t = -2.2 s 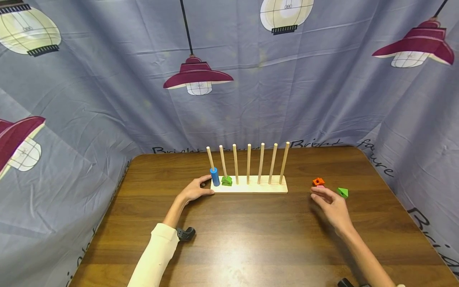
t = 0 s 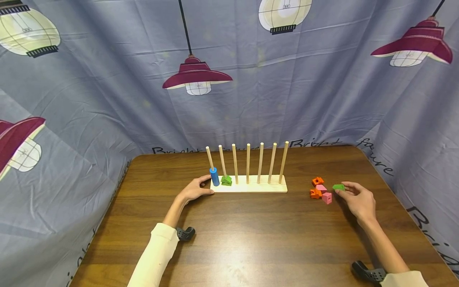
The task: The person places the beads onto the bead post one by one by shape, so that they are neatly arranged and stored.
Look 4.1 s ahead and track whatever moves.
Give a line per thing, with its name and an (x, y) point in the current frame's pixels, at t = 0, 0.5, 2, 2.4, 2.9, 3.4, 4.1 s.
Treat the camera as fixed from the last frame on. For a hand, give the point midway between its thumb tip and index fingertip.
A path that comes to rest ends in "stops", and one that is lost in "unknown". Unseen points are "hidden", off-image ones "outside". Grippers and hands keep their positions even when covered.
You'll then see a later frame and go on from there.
green triangular bead: (339, 187) (315, 168) (220, 144) (222, 152) (226, 175) stops
right hand: (345, 187) (321, 169) (222, 144) (225, 152) (229, 175) (247, 185) (332, 194)

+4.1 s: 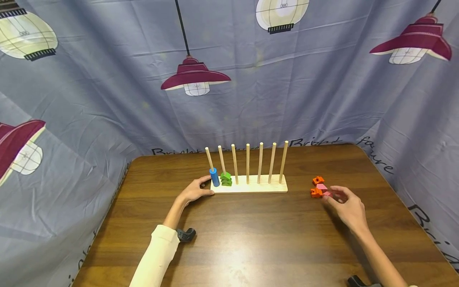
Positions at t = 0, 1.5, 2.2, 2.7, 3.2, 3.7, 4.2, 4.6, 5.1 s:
pink trapezoid bead: (327, 195) (303, 171) (250, 148) (235, 143) (234, 150) (236, 173) (236, 181) stops
right hand: (332, 193) (306, 172) (254, 149) (237, 144) (238, 153) (240, 175) (241, 180) (249, 180) (304, 182)

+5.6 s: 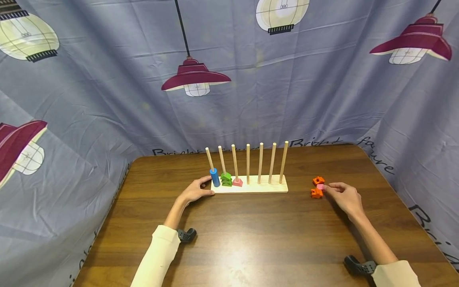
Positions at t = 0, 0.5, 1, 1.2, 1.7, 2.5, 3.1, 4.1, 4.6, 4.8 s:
pink trapezoid bead: (321, 187) (321, 187) (327, 189) (327, 189) (327, 190) (319, 173) (272, 151) (234, 149) (237, 173) (237, 178)
right hand: (331, 187) (328, 188) (332, 187) (332, 187) (331, 188) (324, 173) (276, 152) (237, 149) (239, 174) (240, 179)

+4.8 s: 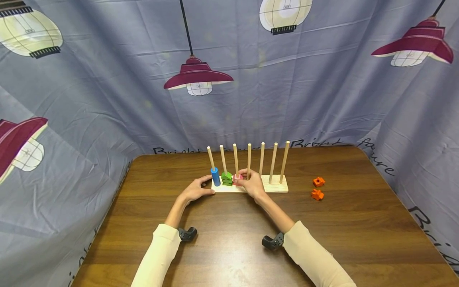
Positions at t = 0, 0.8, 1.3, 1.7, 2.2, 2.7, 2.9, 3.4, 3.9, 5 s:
orange cross-shaped bead: (318, 195) (318, 195) (318, 195) (317, 194) (308, 187) (285, 162) (272, 151) (253, 138) (249, 144) (248, 178)
right hand: (240, 178) (257, 184) (316, 189) (323, 192) (311, 187) (289, 163) (275, 151) (257, 139) (253, 144) (254, 179)

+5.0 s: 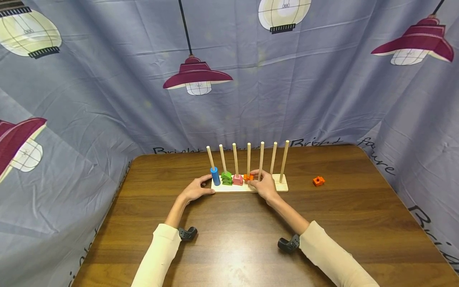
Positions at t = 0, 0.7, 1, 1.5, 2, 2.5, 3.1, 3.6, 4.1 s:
orange cross-shaped bead: (318, 181) (318, 181) (318, 181) (318, 181) (316, 178) (313, 166) (291, 145) (265, 137) (253, 141)
right hand: (253, 179) (261, 181) (286, 188) (327, 180) (325, 181) (320, 168) (297, 147) (269, 138) (254, 141)

